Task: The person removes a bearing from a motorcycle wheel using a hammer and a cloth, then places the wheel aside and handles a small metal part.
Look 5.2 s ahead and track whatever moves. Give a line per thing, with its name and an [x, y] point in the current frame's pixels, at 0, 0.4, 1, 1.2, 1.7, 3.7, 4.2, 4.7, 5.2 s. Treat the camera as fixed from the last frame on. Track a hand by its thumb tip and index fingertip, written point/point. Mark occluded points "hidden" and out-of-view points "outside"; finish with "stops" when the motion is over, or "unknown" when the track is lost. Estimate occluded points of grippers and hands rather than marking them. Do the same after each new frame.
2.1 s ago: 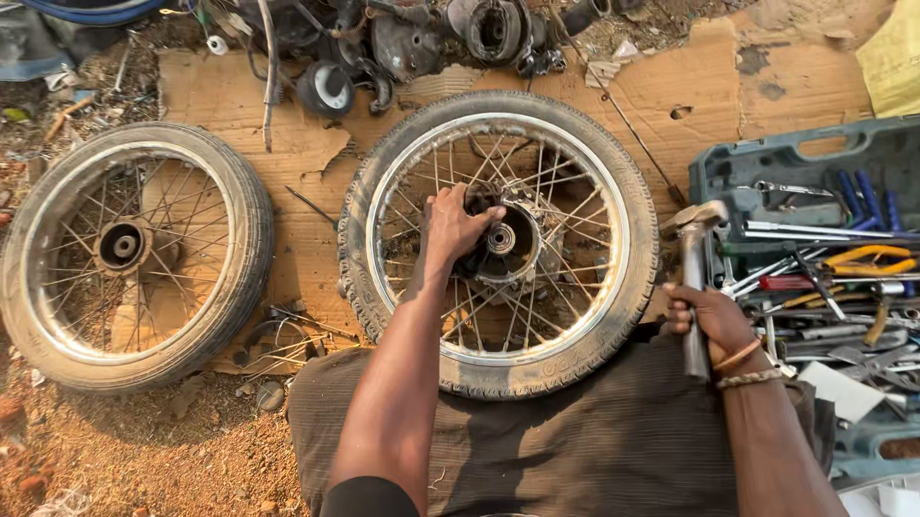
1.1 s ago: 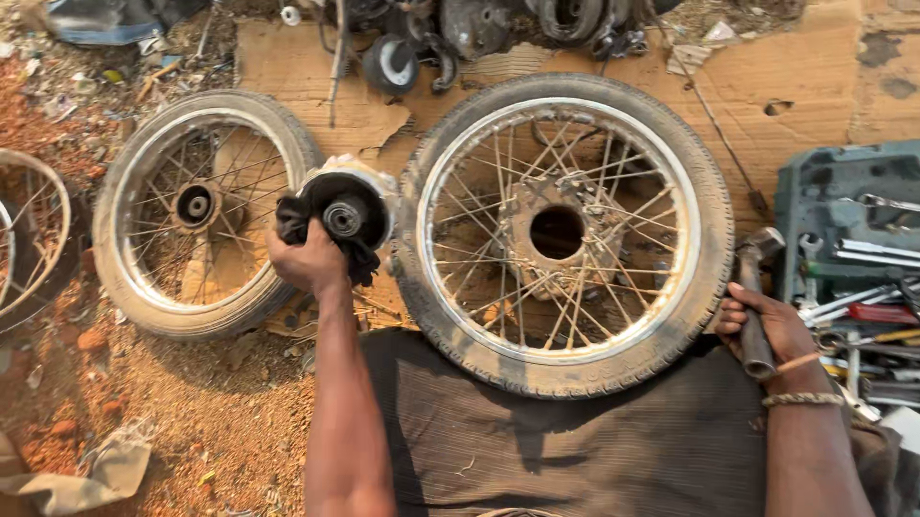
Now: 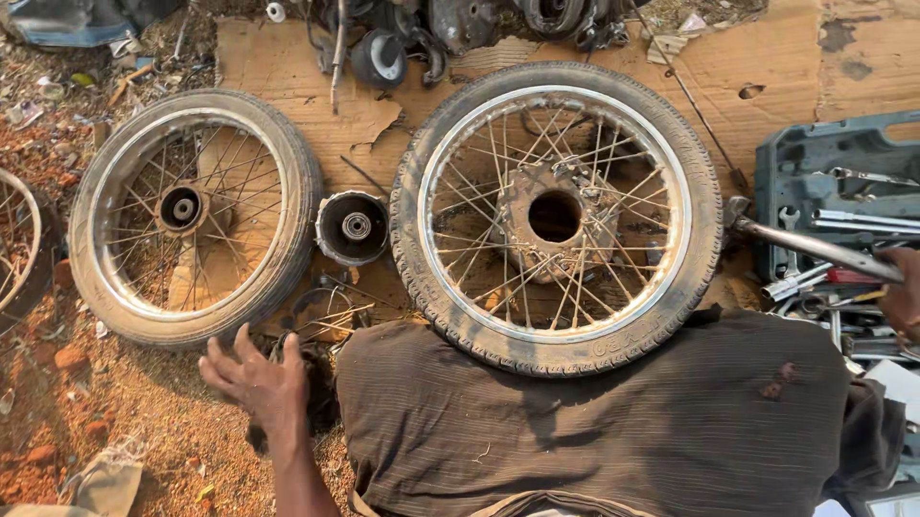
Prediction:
spoked motorcycle wheel with treaded tyre: [556, 220] [554, 218] [555, 225] [552, 222] [565, 187] hidden hidden hidden hidden
steel hammer with metal handle: [805, 244] [784, 260] stops
left hand: [292, 338]/[239, 330] [406, 241]/[375, 241] [402, 243]/[411, 242] [413, 242]/[407, 243] [396, 242]/[390, 229] unknown
right hand: [873, 273]/[861, 250] [609, 225]/[614, 208] [724, 214]/[721, 222] [721, 210]/[700, 214] [764, 218]/[739, 220] [197, 329]/[184, 217] [548, 350]/[555, 307] [551, 390]/[544, 357] [612, 222]/[611, 197]

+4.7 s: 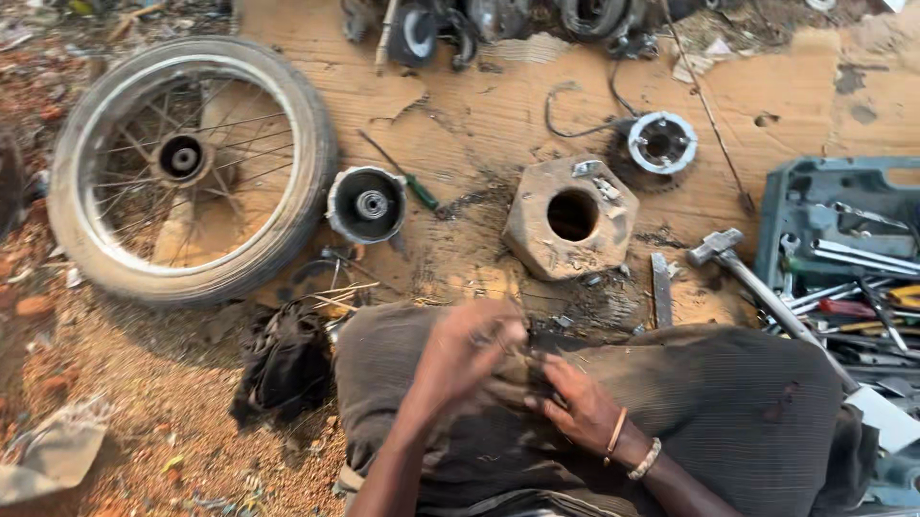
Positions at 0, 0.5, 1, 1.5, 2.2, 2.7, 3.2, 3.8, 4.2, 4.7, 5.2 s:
bunch of small broken metal fragments: [604, 187] [610, 192] [723, 254] [679, 261] [628, 268] [639, 244] [629, 197] [615, 161] [725, 219] [689, 206] [612, 190]
left hand: [518, 334]/[519, 316] [506, 244]/[498, 252] [563, 338]/[570, 328] [586, 387]/[588, 366] [576, 312]/[562, 321] [575, 275]/[568, 273] [487, 236]/[496, 242] [515, 245]/[510, 264] [607, 218]/[607, 213] [580, 194]/[577, 191] [541, 208]/[546, 210]
right hand: [536, 402]/[533, 369] [614, 240]/[617, 215] [722, 241]/[716, 241] [627, 342]/[645, 331] [631, 266]/[639, 266] [633, 243]/[640, 241] [634, 200]/[636, 196] [607, 169]/[610, 164] [727, 193]/[714, 203] [675, 181]/[672, 193] [598, 201]/[604, 189]

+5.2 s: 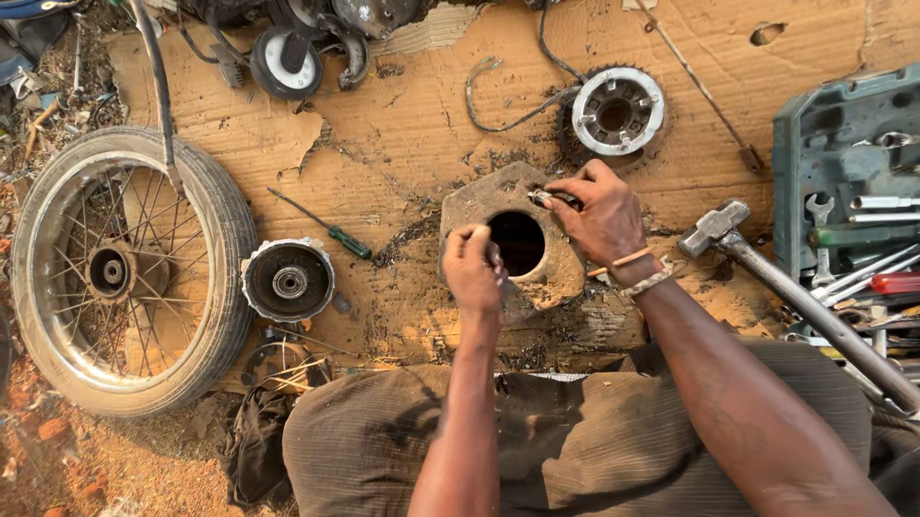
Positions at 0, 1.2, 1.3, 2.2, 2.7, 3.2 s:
bunch of small broken metal fragments: [553, 197] [617, 233] [639, 246] [668, 254] [673, 284] [577, 234]
left hand: [482, 229]/[489, 229] [543, 223]/[561, 214] [666, 236]/[650, 212] [654, 264]/[648, 257] [550, 249]/[523, 227] [465, 233]/[436, 226]
right hand: [548, 205]/[552, 188] [641, 169]/[613, 189] [656, 168]/[630, 181] [665, 236]/[661, 246] [689, 237]/[660, 256] [634, 162]/[573, 187]

